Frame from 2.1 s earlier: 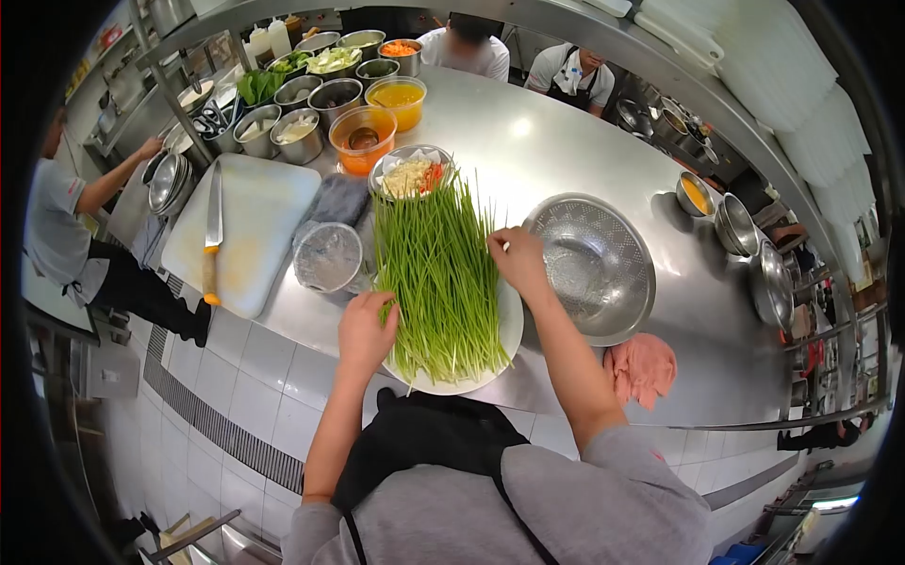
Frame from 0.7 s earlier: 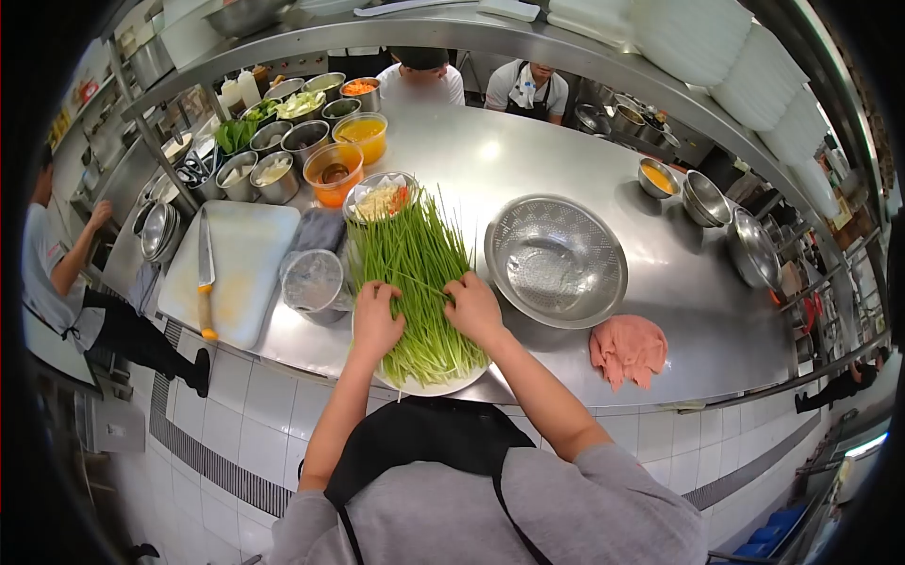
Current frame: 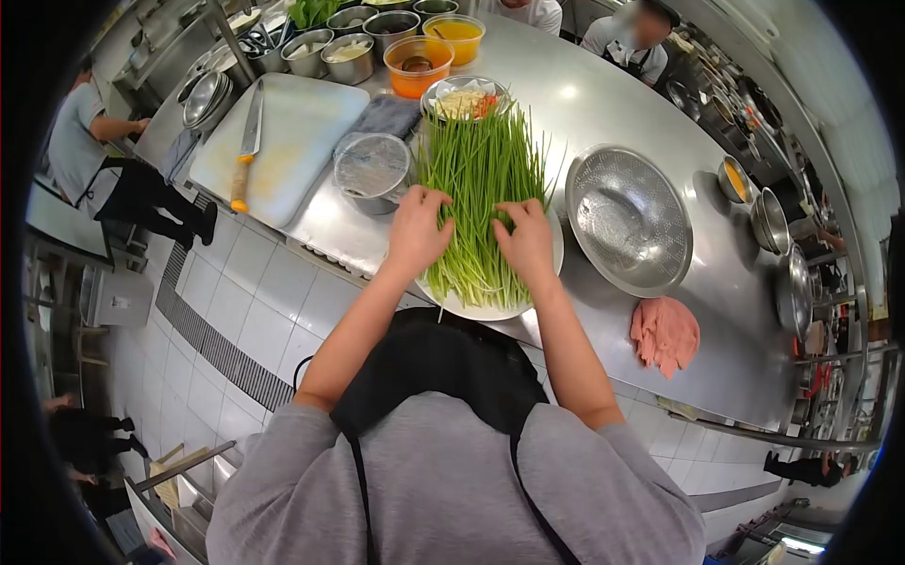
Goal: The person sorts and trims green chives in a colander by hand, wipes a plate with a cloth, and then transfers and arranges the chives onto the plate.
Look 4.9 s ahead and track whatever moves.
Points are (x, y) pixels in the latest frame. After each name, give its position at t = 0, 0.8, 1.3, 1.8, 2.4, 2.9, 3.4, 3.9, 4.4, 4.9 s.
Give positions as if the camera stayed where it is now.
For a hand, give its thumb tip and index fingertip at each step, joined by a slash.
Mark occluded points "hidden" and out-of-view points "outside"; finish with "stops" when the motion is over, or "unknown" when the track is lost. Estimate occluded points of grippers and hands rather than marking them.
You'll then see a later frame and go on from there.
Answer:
left hand: (445, 219)/(445, 198) (445, 238)/(450, 212) (398, 223)/(394, 215) (419, 250)/(418, 259) (430, 242)/(415, 245) (429, 256)/(420, 252) (424, 255)/(434, 248) (433, 257)/(448, 248) (430, 262)/(436, 258) (451, 258)/(479, 244)
right hand: (494, 224)/(496, 208) (496, 240)/(493, 227) (464, 236)/(466, 233) (420, 237)/(425, 241) (442, 302)/(455, 292) (453, 276)/(460, 277) (462, 249)/(472, 243) (465, 247)/(476, 241) (457, 253)/(468, 247) (506, 251)/(520, 240)

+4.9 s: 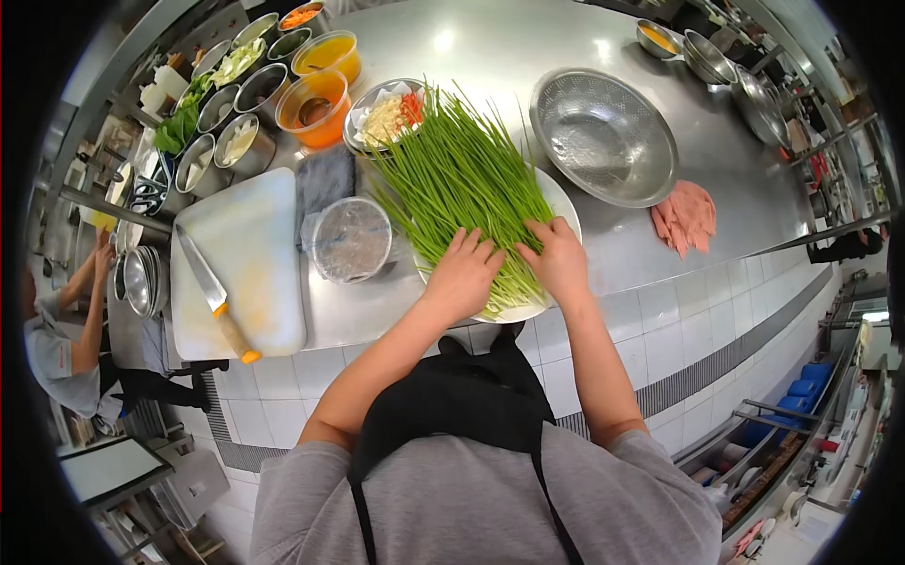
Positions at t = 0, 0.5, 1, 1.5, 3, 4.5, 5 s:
left hand: (481, 275)/(498, 246) (489, 271)/(504, 242) (474, 267)/(479, 248) (505, 237)/(520, 209) (497, 260)/(514, 228) (488, 257)/(504, 236) (490, 251)/(511, 221)
right hand: (527, 238)/(532, 220) (533, 224)/(537, 212) (521, 214)/(526, 199) (546, 209)/(549, 201) (576, 214)/(579, 208) (533, 221)/(533, 216) (538, 124)/(538, 97)

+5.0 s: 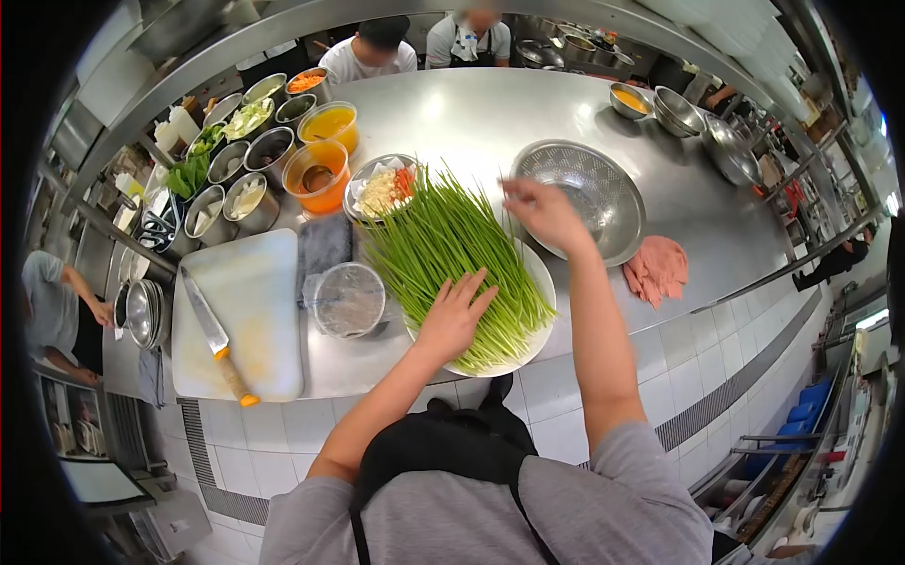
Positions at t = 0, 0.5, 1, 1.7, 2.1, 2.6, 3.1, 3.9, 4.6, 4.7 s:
left hand: (472, 312)/(491, 285) (480, 298)/(493, 272) (500, 290)/(511, 266) (478, 322)/(487, 301) (505, 286)/(508, 271) (495, 305)/(494, 295) (491, 311)/(488, 301) (495, 312)/(497, 298) stops
right hand: (512, 199)/(512, 175) (501, 263)/(517, 263) (529, 270)/(526, 264) (531, 304)/(538, 301) (516, 270)/(517, 256) (512, 281)/(509, 247) (501, 285)/(505, 238) (520, 285)/(518, 247) (510, 286)/(507, 237) (514, 285)/(508, 235)

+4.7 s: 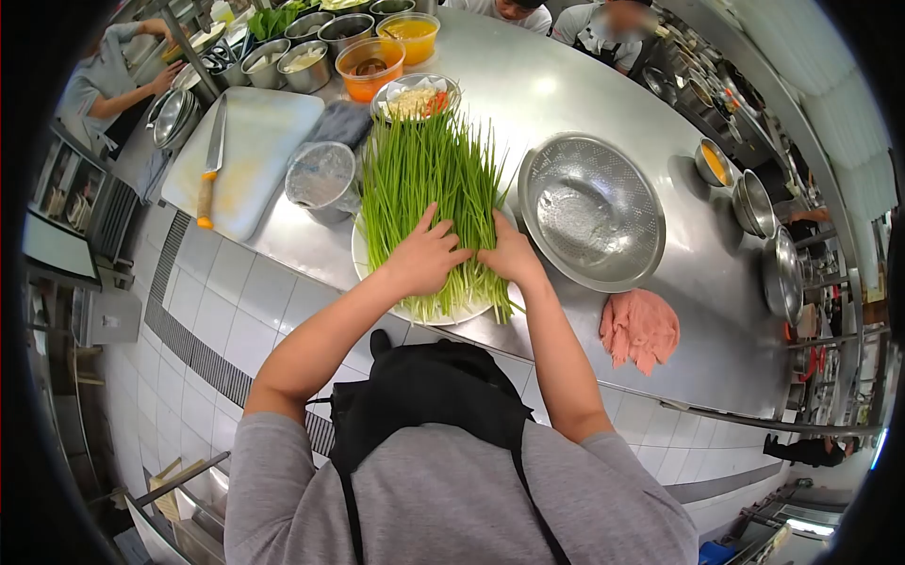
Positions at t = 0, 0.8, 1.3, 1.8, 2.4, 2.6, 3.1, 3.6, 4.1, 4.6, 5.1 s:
left hand: (441, 264)/(458, 249) (405, 244)/(415, 228) (407, 261)/(405, 250) (390, 252)/(386, 248) (407, 264)/(399, 245) (415, 256)/(405, 234) (402, 241)/(397, 212) (404, 236)/(404, 216) (410, 226)/(410, 218) (415, 231)/(415, 218) (426, 227)/(424, 197)
right hand: (478, 247)/(502, 198) (476, 231)/(470, 220) (461, 247)/(454, 239) (444, 243)/(443, 238) (457, 267)/(454, 250) (458, 253)/(452, 243) (470, 239)/(457, 234) (476, 235)/(458, 227) (471, 240)/(454, 227) (469, 239)/(459, 214) (501, 241)/(536, 197)

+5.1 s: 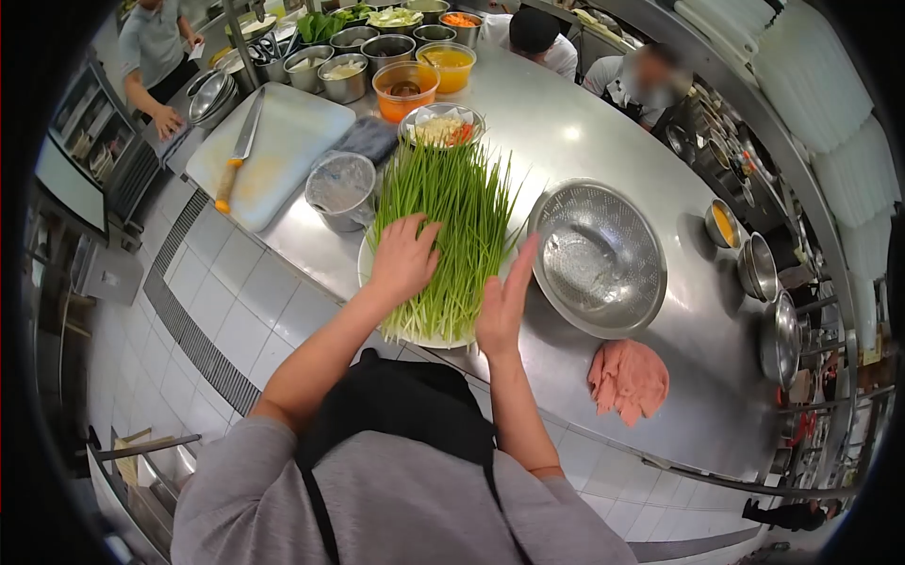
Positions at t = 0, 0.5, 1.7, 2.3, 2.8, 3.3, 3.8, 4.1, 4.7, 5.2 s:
left hand: (433, 250)/(435, 221) (450, 264)/(453, 232) (413, 201)/(381, 173) (440, 253)/(416, 193) (413, 258)/(402, 200) (407, 256)/(397, 195) (412, 300)/(418, 292) (412, 289)/(405, 282) (434, 246)/(428, 227) (396, 248)/(393, 228)
right hand: (501, 272)/(541, 234) (747, 249)/(762, 245) (559, 200)/(622, 193) (477, 246)/(472, 234) (468, 271)/(457, 258) (478, 266)/(458, 253) (468, 303)/(452, 301) (445, 285)/(429, 279) (466, 268)/(451, 260) (452, 264)/(432, 255)

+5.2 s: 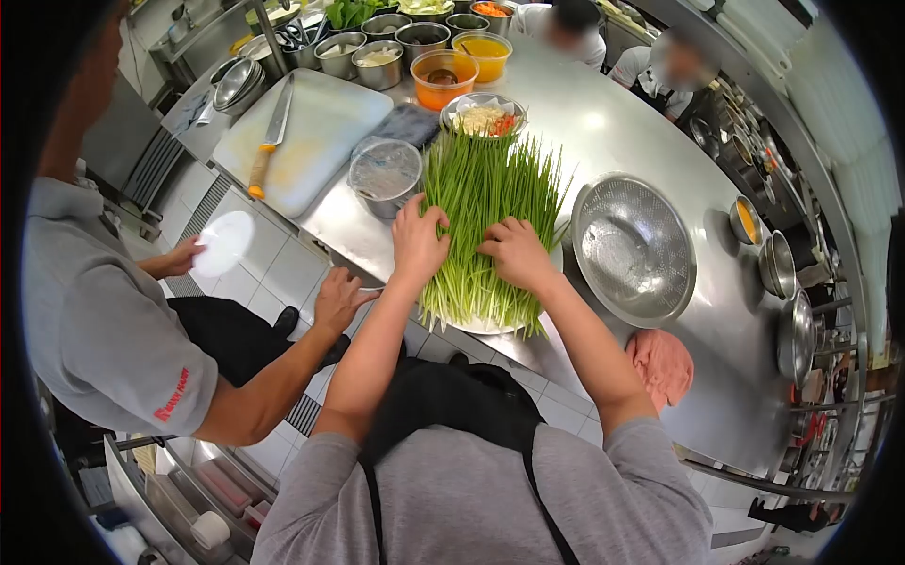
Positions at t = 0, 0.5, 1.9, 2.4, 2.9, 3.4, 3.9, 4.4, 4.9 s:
left hand: (443, 235)/(441, 216) (442, 230)/(440, 215) (432, 252)/(411, 236) (433, 268)/(426, 254) (446, 268)/(432, 239) (444, 260)/(416, 220) (424, 242)/(409, 228) (422, 254)/(422, 235) (424, 252)/(419, 225)
right hand: (499, 253)/(479, 243) (505, 250)/(485, 238) (470, 270)/(472, 264) (451, 292)/(464, 297) (470, 275)/(461, 262) (475, 273)/(465, 265) (458, 255)/(458, 250) (443, 256)/(442, 251) (445, 250)/(451, 249)

